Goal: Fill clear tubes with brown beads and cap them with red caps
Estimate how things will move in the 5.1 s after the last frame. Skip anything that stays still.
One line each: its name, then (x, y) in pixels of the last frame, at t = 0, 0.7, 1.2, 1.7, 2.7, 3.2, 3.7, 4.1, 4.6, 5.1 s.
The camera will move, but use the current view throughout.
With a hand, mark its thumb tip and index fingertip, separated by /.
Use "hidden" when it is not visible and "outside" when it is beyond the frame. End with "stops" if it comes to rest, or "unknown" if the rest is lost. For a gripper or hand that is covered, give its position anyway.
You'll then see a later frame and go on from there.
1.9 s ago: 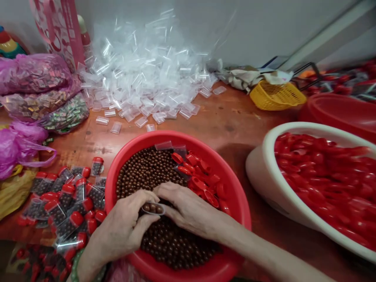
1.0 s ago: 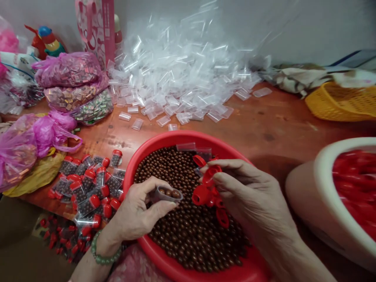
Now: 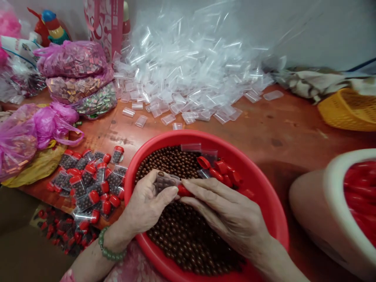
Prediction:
clear plastic tube: (167, 184) (177, 198) (177, 195) (175, 194) (167, 191) (158, 205) (93, 172) (89, 171) stops
red cap: (184, 190) (186, 181) (194, 180) (178, 183) (169, 182) (155, 194) (101, 166) (96, 157) stops
clear plastic tube: (191, 147) (191, 147) (191, 147) (191, 147) (191, 147) (191, 147) (189, 147) (180, 157) (175, 155) (172, 186)
left hand: (184, 188)/(177, 185) (194, 207)/(187, 205) (191, 205)/(186, 203) (183, 202)/(184, 198) (181, 196)/(180, 195) unknown
right hand: (189, 200)/(180, 188) (192, 190)/(187, 180) (200, 187)/(194, 177) (183, 187)/(181, 182) (164, 200)/(163, 180) (160, 205)/(152, 190) (194, 152)/(187, 147) (182, 160)/(179, 158) (174, 157)/(169, 149) (168, 190)/(169, 193)

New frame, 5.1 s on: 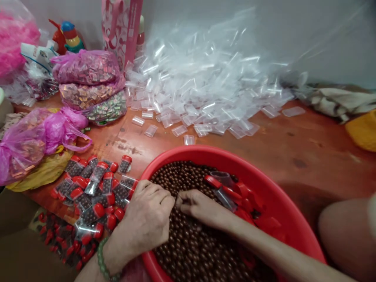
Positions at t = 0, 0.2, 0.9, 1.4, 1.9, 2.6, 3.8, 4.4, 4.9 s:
clear plastic tube: (183, 203) (191, 224) (188, 216) (191, 218) (187, 213) (182, 219) (184, 213) (185, 215) (185, 220)
clear plastic tube: (226, 200) (226, 200) (226, 200) hidden hidden (223, 225) hidden hidden hidden
red cap: hidden hidden hidden hidden hidden hidden (238, 226) (232, 274) (253, 275)
left hand: (165, 208)/(176, 205) (179, 237)/(190, 215) (193, 225)/(208, 216) (208, 237)/(202, 210) (208, 233)/(196, 205) (211, 233)/(199, 222) (194, 216)/(196, 207) (197, 223)/(202, 216) (204, 235)/(203, 227)
right hand: (179, 207)/(181, 210) (181, 213)/(182, 218) (203, 213)/(197, 209) (221, 200)/(212, 191) (224, 196)/(216, 191) (228, 231)/(216, 216) (212, 210)/(200, 200) (216, 249)/(200, 217) outside/(233, 244)

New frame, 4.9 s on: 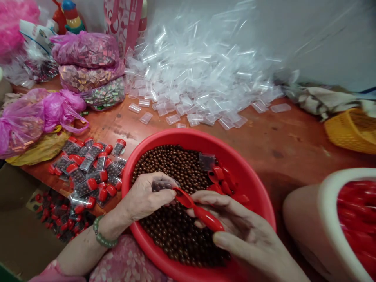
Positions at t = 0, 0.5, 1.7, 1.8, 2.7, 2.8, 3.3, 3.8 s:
red cap: (209, 219) (213, 204) (195, 170) (192, 170) (171, 181) (170, 179) (172, 178) (167, 181)
left hand: (177, 195)/(178, 191) (186, 190)/(179, 190) (187, 193)/(189, 185) (191, 193)/(191, 191) (192, 202)/(176, 204) (186, 202)/(174, 202) (191, 202)/(182, 203) (190, 210)/(182, 209)
right hand: (208, 225)/(199, 201) (203, 209)/(200, 202) (196, 174)/(188, 157) (193, 174)/(189, 159) (176, 187)/(170, 182) (175, 185)/(170, 181) (179, 183)/(174, 178) (169, 186)/(166, 183)

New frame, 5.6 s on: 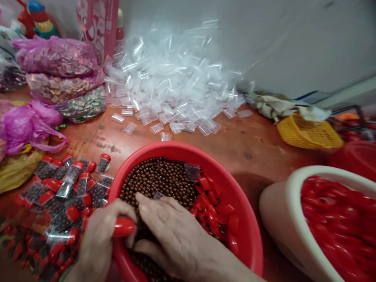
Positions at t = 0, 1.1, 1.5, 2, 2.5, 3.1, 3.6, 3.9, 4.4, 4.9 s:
clear plastic tube: (122, 234) (69, 192) stops
clear plastic tube: (192, 172) hidden hidden (159, 206) (152, 200) (152, 198) (151, 196) (150, 198) (146, 192) (143, 189)
red cap: (123, 226) (71, 179) stops
red cap: hidden hidden hidden hidden hidden hidden hidden (198, 191) (176, 190) (182, 207)
left hand: (122, 214)/(137, 224) (143, 201)/(148, 198) (137, 201)/(144, 180) (166, 217)/(172, 205) (160, 204)/(160, 203) (166, 208)/(168, 200) (163, 206)/(165, 200) (164, 207)/(161, 201) (164, 201)/(157, 197) (167, 211)/(153, 191)
right hand: (145, 232)/(137, 206) (172, 176)/(166, 180) (156, 192)/(146, 186) (169, 214)/(155, 201) (168, 207)/(167, 197) (205, 185)/(195, 189) (206, 190)/(201, 195) (196, 194)/(195, 191) (179, 185)/(180, 183) (183, 196)/(179, 197)

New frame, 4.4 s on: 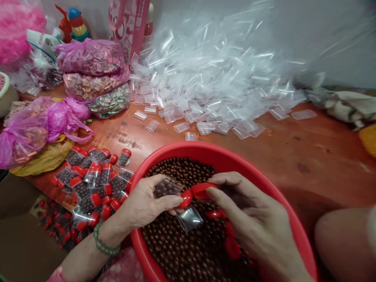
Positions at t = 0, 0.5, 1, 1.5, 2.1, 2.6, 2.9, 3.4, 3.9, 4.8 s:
clear plastic tube: (167, 189) (163, 185) (165, 187) (169, 189) (178, 191) (176, 193) (177, 197) (171, 192) (175, 184) (169, 182)
red cap: (203, 190) (210, 209) (181, 214) (201, 194) (218, 182) (214, 183) (212, 184) (183, 187) (204, 171) hidden
left hand: (189, 199)/(180, 195) (193, 210)/(176, 188) (192, 209)/(174, 190) (183, 197)/(184, 191) (188, 203)/(192, 202) (190, 202)/(195, 198) (190, 203)/(196, 199) (187, 206)/(197, 204) (182, 206)/(191, 184) (184, 195)/(186, 183)
right hand: (208, 186)/(208, 184) (213, 198)/(206, 199) (184, 213)/(174, 201) (199, 197)/(200, 188) (219, 186)/(223, 173) (211, 188)/(215, 173) (210, 191)/(215, 177) (186, 195)/(182, 184) (205, 172)/(202, 164) (184, 185)/(181, 191)

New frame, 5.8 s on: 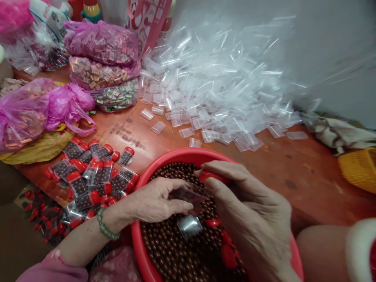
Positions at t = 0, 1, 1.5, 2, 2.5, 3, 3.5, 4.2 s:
clear plastic tube: (188, 197) (177, 183) (179, 194) (175, 193) (172, 194) hidden hidden hidden
clear plastic tube: (190, 226) (190, 226) (190, 226) (190, 226) (189, 228) (188, 229) (198, 176) (181, 205)
red cap: (213, 178) (185, 175) (189, 181) (181, 178) (175, 181) hidden hidden hidden
left hand: (197, 210)/(210, 207) (196, 192)/(189, 193) (183, 169)/(192, 203) (175, 162)/(197, 187) (171, 170)/(188, 180) unknown
right hand: (205, 179)/(204, 168) (180, 186)/(184, 163) (166, 190)/(181, 165) (165, 196)/(175, 165) (169, 199)/(169, 171) (191, 232)/(177, 221) (183, 182)/(187, 170) (172, 210)/(180, 215)

